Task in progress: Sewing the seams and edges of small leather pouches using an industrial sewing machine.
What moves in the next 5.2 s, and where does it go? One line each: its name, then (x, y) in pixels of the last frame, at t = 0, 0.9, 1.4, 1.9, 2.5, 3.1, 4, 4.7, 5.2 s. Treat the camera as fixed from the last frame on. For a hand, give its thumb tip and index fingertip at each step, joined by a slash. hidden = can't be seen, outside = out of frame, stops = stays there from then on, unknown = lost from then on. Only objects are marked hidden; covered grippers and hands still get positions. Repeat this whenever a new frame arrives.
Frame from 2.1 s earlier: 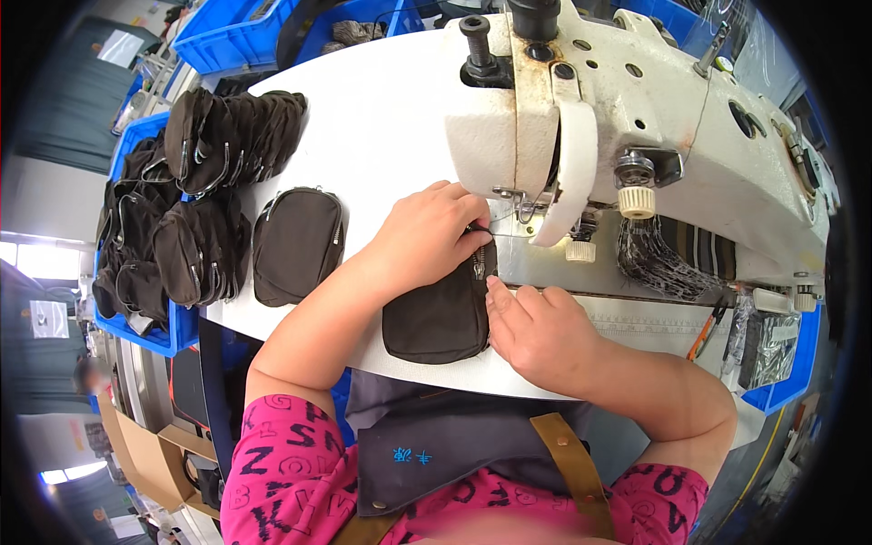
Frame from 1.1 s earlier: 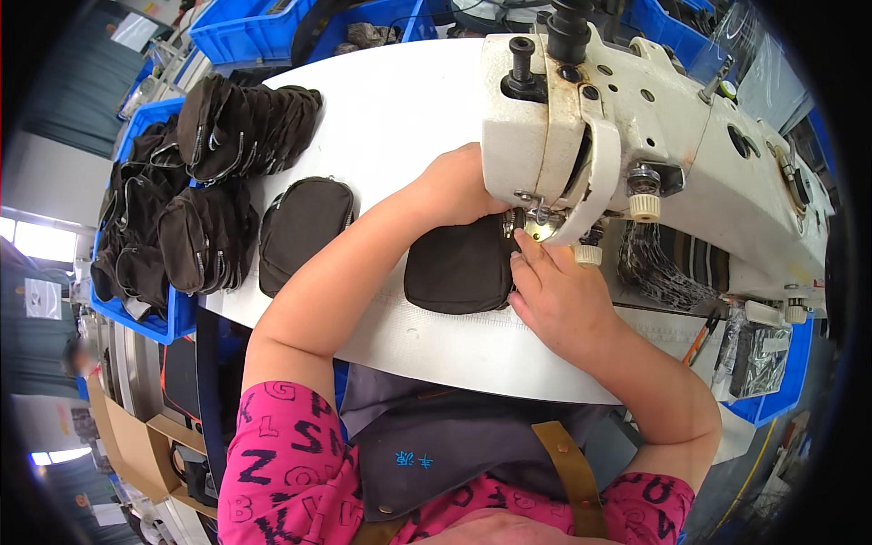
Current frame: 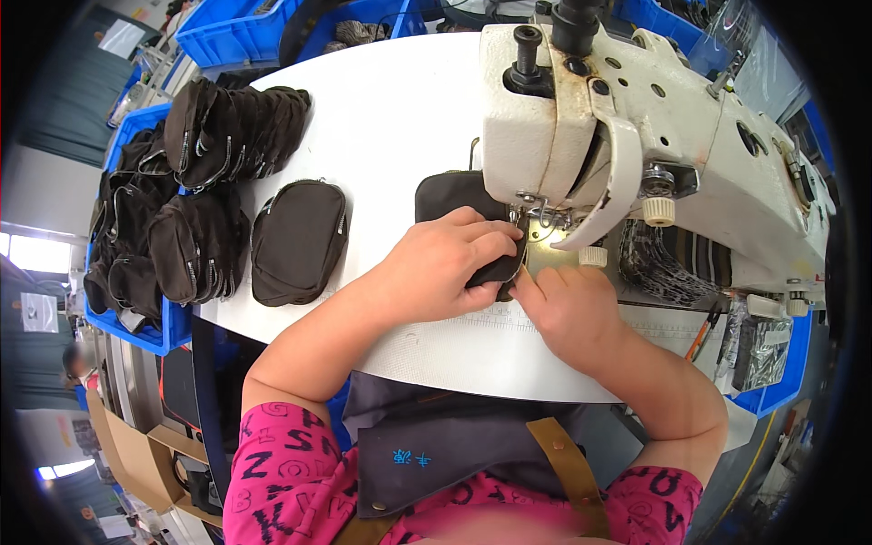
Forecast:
black zippered pouch: (467, 229) (468, 214) (467, 214) (468, 207) (468, 203) (469, 185) (473, 179) stops
left hand: (489, 282)/(505, 253) (490, 277)/(508, 246) (500, 276)/(512, 247) (498, 267)/(514, 236) (507, 261)/(514, 242) (512, 235)/(517, 221) (502, 218)/(513, 202) (510, 220)/(505, 205) (504, 222)/(512, 202)
right hand: (531, 298)/(530, 280) (536, 285)/(532, 267) (531, 289)/(534, 271) (525, 302)/(519, 273) (523, 305)/(512, 269) (528, 279)/(522, 249) (531, 221)/(541, 224) (526, 224)/(535, 227) (525, 224)/(529, 221)

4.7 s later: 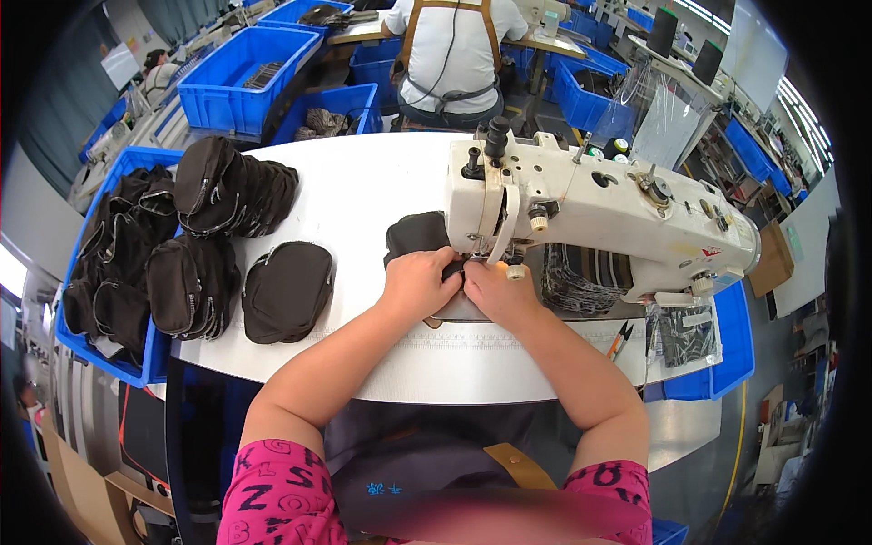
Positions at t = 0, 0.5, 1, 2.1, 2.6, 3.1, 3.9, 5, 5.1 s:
right hand: (468, 276)/(475, 278) (467, 277)/(470, 274) (467, 280)/(474, 278) (481, 319)/(469, 296) (481, 324)/(466, 298) (481, 325)/(464, 299) (481, 317)/(461, 287) stops

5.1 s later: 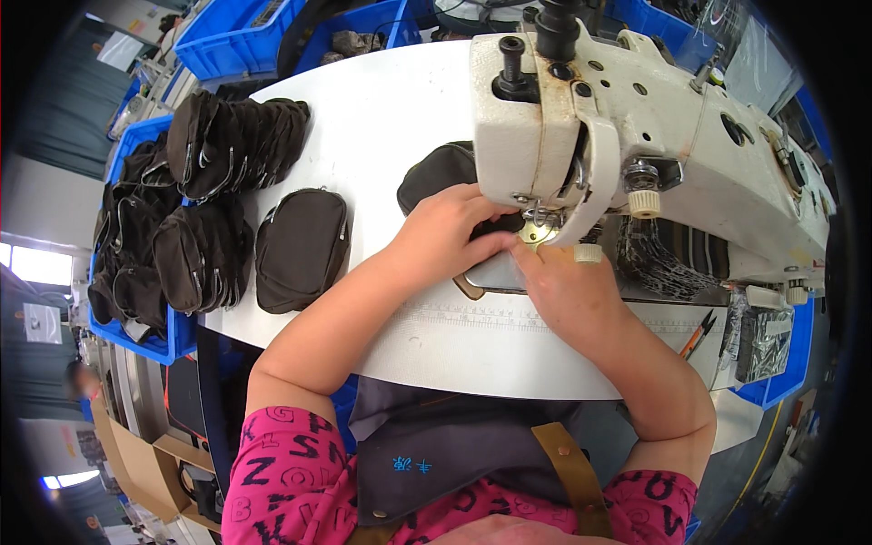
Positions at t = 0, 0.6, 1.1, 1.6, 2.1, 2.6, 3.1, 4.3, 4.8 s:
black zippered pouch: (455, 191) (451, 212) (451, 210) (449, 216) (453, 226) (451, 222) (457, 221) stops
left hand: (494, 239)/(506, 213) (475, 269)/(506, 240) (481, 271)/(509, 238) (487, 275)/(509, 236) (497, 280)/(515, 231) (492, 271)/(508, 240) (498, 269)/(511, 228) (502, 242)/(507, 224) (504, 247)/(508, 227)
right hand: (542, 275)/(518, 238) (526, 294)/(505, 260) (527, 293)/(507, 255) (535, 294)/(514, 265) (546, 286)/(525, 255) (545, 288)/(526, 258) (550, 280)/(536, 256) (537, 246)/(531, 233) (520, 248)/(528, 246)

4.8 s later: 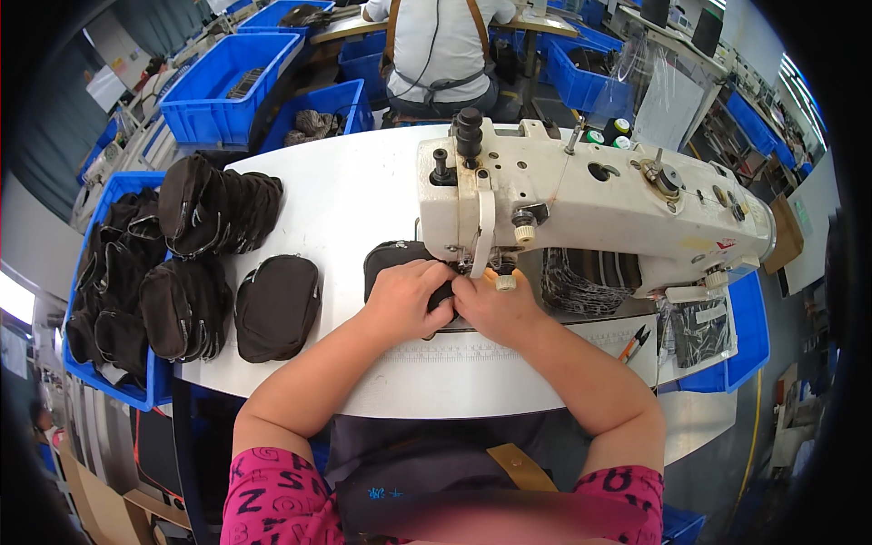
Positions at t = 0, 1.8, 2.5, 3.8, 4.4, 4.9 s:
black zippered pouch: (410, 278) (409, 281) (408, 270) (405, 261) stops
left hand: (448, 297)/(450, 280) (442, 316)/(457, 297) (445, 300)/(457, 285) (441, 290)/(450, 279) (446, 288)/(446, 280) (446, 283)/(446, 278)
right hand: (462, 298)/(468, 294) (457, 358)/(458, 322) (456, 348)/(459, 310) (451, 343)/(454, 308) stops

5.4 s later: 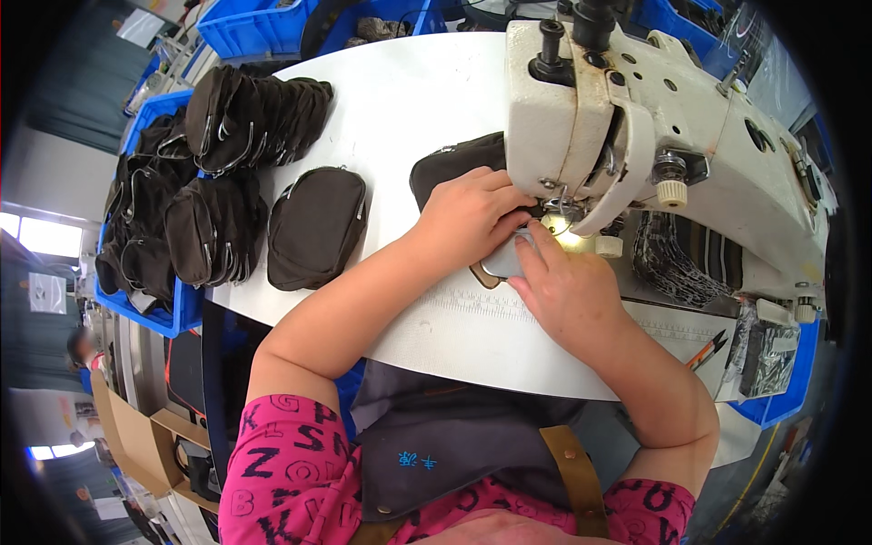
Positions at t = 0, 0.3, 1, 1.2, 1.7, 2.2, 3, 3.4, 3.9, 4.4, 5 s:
black zippered pouch: (471, 183) (467, 191) (468, 198) (469, 197) (468, 194) (469, 196) (468, 196) (470, 197) (466, 201) (469, 219) (478, 223)
left hand: (517, 223)/(521, 207) (508, 243)/(518, 216) (513, 232)/(510, 224) (510, 234)/(509, 223) (507, 232)/(506, 225) (507, 237)/(519, 228) (504, 242)/(520, 233) (502, 242)/(524, 232) (509, 236)/(530, 214) (518, 241)/(534, 214) (485, 264)/(519, 221)
right hand: (516, 288)/(526, 246) (520, 289)/(525, 247) (525, 288)/(529, 250) (522, 293)/(526, 249) (521, 290)/(525, 250) (519, 293)/(528, 269) (551, 282)/(541, 252) (549, 278)/(536, 243) (543, 279)/(542, 261) (550, 269)/(547, 256) (556, 267)/(554, 253)

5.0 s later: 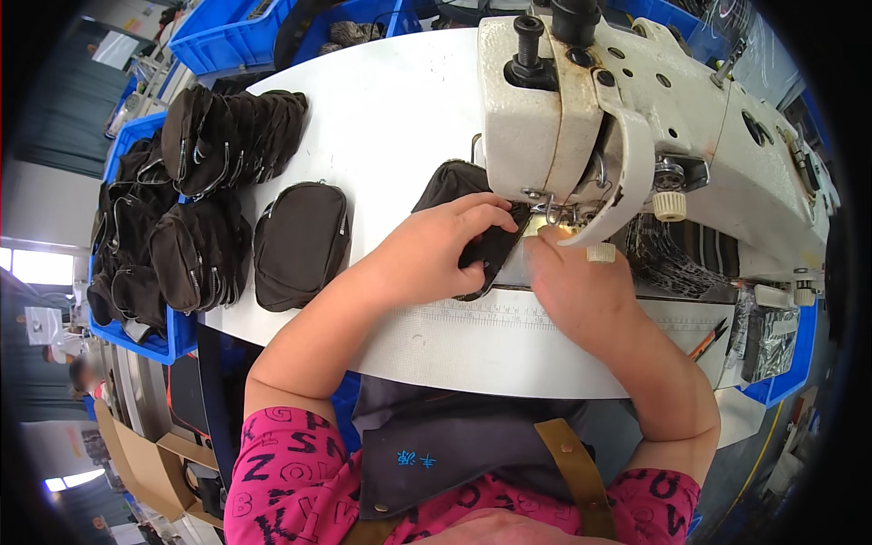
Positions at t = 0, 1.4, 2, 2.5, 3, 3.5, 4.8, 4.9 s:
black zippered pouch: (466, 229) (479, 250) (479, 242) (478, 238) (481, 233) (479, 208) (473, 211) (472, 209)
left hand: (476, 271)/(508, 224) (501, 278)/(522, 234) (506, 284)/(520, 236) (491, 291)/(526, 253) (497, 286)/(522, 258) (507, 258)/(515, 238) stops
right hand: (548, 268)/(546, 254) (530, 325)/(521, 296) (532, 313)/(523, 283) (529, 333)/(521, 297) (531, 330)/(525, 295) (526, 311)/(524, 268) (522, 317)/(521, 275) (522, 318)/(521, 276)

